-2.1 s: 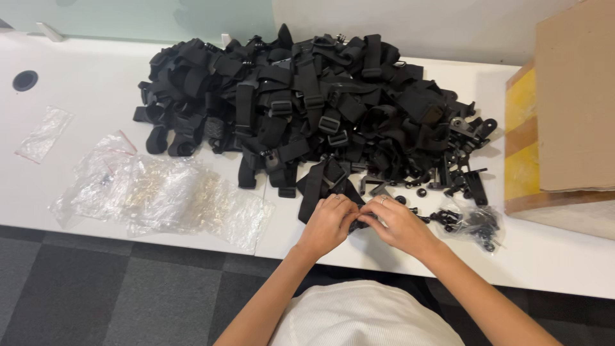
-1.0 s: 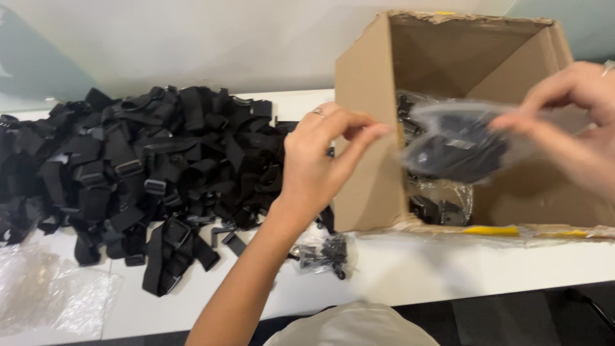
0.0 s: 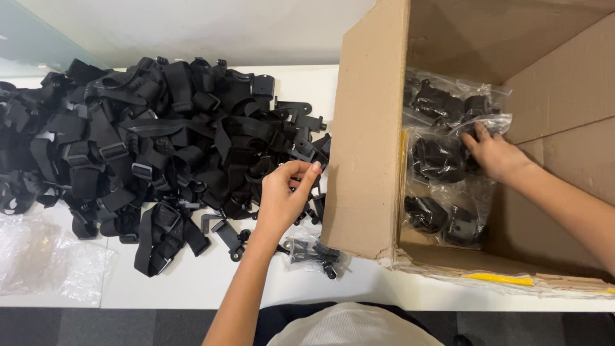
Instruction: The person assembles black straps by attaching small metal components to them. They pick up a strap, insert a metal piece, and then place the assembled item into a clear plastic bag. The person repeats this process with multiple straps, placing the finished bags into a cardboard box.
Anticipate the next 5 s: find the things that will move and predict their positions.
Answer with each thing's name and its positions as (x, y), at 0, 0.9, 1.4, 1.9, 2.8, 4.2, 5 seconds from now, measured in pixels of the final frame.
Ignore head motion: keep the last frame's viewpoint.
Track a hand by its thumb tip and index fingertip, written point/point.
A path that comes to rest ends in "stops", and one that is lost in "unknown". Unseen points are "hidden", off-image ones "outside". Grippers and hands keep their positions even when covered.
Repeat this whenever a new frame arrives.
clear bag packed with a black strap: (447, 157) (449, 175) (449, 175) hidden hidden hidden hidden
black strap with mount plate: (46, 165) (46, 165) (46, 165) (56, 177) (107, 194) (164, 244) (154, 250)
black thumb screw: hidden hidden hidden hidden hidden (278, 248) (177, 238)
left hand: (317, 166)/(314, 169) (213, 207)/(219, 199) (177, 210)/(180, 200) (94, 158)/(58, 151) (119, 213)/(111, 194) (179, 243)/(179, 257) (168, 243)/(173, 252)
right hand: (490, 159)/(463, 131) (463, 170)/(462, 135) (206, 209)/(213, 180) (140, 197)/(146, 169) (138, 162)/(134, 175) (281, 249)/(279, 242) (193, 247)/(190, 240)

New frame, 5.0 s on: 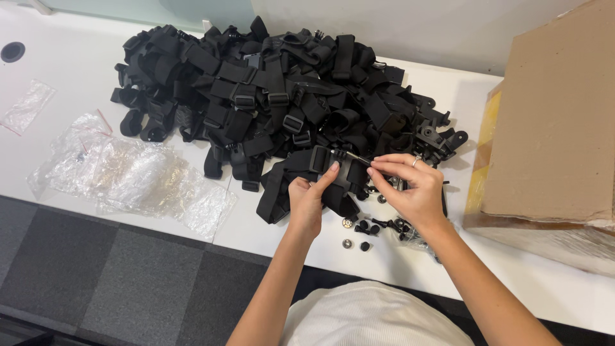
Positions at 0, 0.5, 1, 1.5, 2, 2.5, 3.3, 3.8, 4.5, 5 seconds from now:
black strap with mount plate: (327, 168) (328, 164) (333, 164) (331, 159) (327, 160) (328, 158) (330, 154) (336, 155) (334, 154) (362, 154)
black thumb screw: (360, 160) (361, 154) (376, 158) (374, 151) (366, 151) (364, 150) (368, 147) (372, 146) (375, 150) hidden
left hand: (336, 166)/(332, 177) (340, 164)/(330, 182) (356, 172)/(350, 177) (355, 164)/(352, 166) (349, 165)/(346, 168) (350, 162)/(347, 169) (351, 160)/(348, 164) (357, 159)/(328, 180) (354, 172)/(345, 180) (367, 178)/(363, 142)
right hand: (373, 170)/(375, 162) (377, 167)/(374, 162) (386, 143)/(379, 148) (392, 140)/(381, 142) (385, 151)/(388, 136) (381, 151)/(384, 140) (377, 159)/(387, 141) (386, 145)/(385, 152) (389, 142)/(392, 169) (391, 160)/(355, 156)

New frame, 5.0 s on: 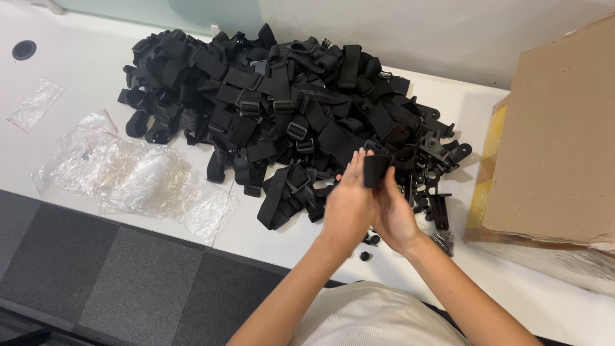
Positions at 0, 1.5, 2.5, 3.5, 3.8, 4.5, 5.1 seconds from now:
black strap with mount plate: (365, 161) (313, 218) (310, 244) stops
clear zip bag: hidden hidden (222, 205) (284, 185) (301, 182) (316, 193) (309, 197)
left hand: (369, 185)/(366, 149) (306, 226)/(321, 202) (228, 210)/(228, 207) (292, 214)/(284, 194) (296, 207)/(294, 191) (288, 192)/(289, 181) (282, 199)/(294, 188)
right hand: (394, 168)/(358, 163) (338, 191)/(320, 209) (291, 215)/(299, 199) (299, 196)/(305, 187) (305, 191)/(313, 188) (304, 186)/(305, 182) (317, 183)/(315, 181)

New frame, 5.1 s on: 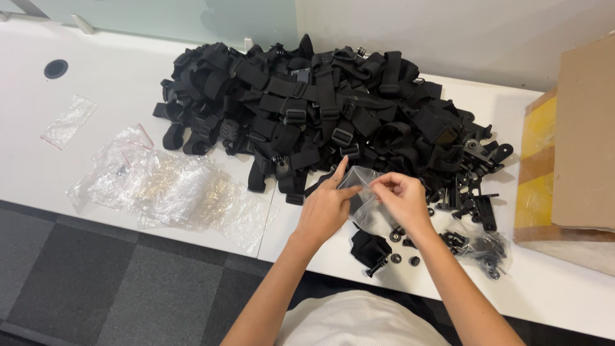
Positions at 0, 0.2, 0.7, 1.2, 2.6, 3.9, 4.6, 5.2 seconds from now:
black strap with mount plate: (370, 249) (370, 249) (368, 247) (397, 202) (343, 202) (366, 221) (364, 218) (363, 215)
clear zip bag: (368, 199) (363, 206) (343, 208) (339, 210) (345, 201) (365, 221) (364, 218) (365, 214)
left hand: (342, 201)/(354, 189) (344, 199)/(348, 183) (314, 202)/(328, 185) (315, 209)/(334, 190) (326, 212)/(338, 187) (352, 231)/(348, 224) (343, 211)/(342, 200) (343, 209)/(340, 202)
right hand: (374, 185)/(371, 184) (376, 194)/(372, 194) (370, 268)/(377, 228) (396, 218)/(396, 207) (351, 219)/(363, 201) (400, 227)/(378, 215) (396, 221)/(393, 209) (392, 213)/(394, 204)

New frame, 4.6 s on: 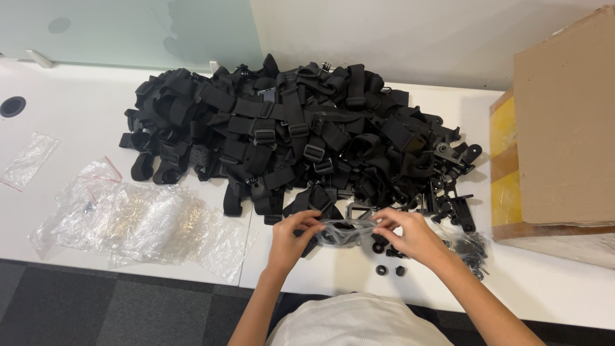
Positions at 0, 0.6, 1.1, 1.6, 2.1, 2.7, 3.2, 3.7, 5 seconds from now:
black strap with mount plate: (344, 234) (343, 230) (350, 228) (354, 237) (354, 236) (344, 223) (348, 225) (344, 221) (343, 226)
clear zip bag: (345, 232) (345, 228) (351, 228) (354, 237) (355, 235) (346, 218) (350, 222) (345, 217) (344, 224)
left hand: (323, 227)/(321, 216) (323, 225)/(320, 218) (357, 224)/(356, 208) (362, 219)/(361, 214) (352, 273)/(342, 233) (325, 218)/(322, 214) (325, 218)/(325, 213) (321, 211)/(320, 210) (333, 219)/(330, 216)
right hand: (376, 231)/(373, 220) (372, 224)/(374, 215) (367, 222)/(370, 214) (372, 225)/(373, 216) (381, 209)/(382, 212) (376, 209)/(372, 204) (380, 213)/(382, 214) (373, 207)/(372, 205) (359, 216)/(363, 215)

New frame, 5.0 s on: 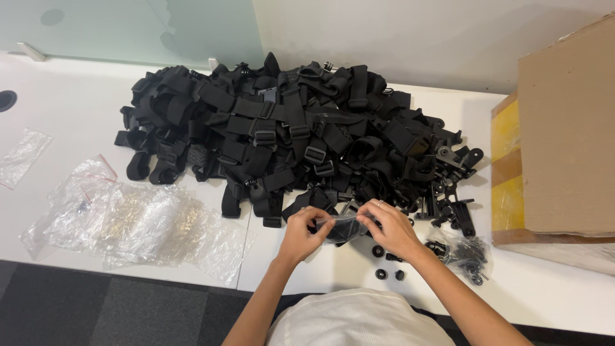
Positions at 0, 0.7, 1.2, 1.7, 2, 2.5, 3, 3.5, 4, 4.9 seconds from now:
black strap with mount plate: (342, 229) (346, 229) (393, 228) (575, 200) outside outside (549, 192) hidden hidden hidden
clear zip bag: (343, 227) (346, 227) (393, 226) (576, 195) outside outside (549, 192) hidden hidden hidden
left hand: (332, 222)/(329, 219) (345, 220)/(342, 218) (385, 213)/(385, 211) (573, 171)/(563, 169) outside outside outside (575, 195)/(552, 174) (404, 205)/(399, 196) (214, 124)/(198, 116)
right hand: (358, 219)/(363, 218) (356, 220)/(358, 219) (399, 218)/(406, 213) (581, 181)/outside outside outside (537, 203)/(536, 188) (557, 246)/(526, 233) outside (304, 165)/(314, 135)

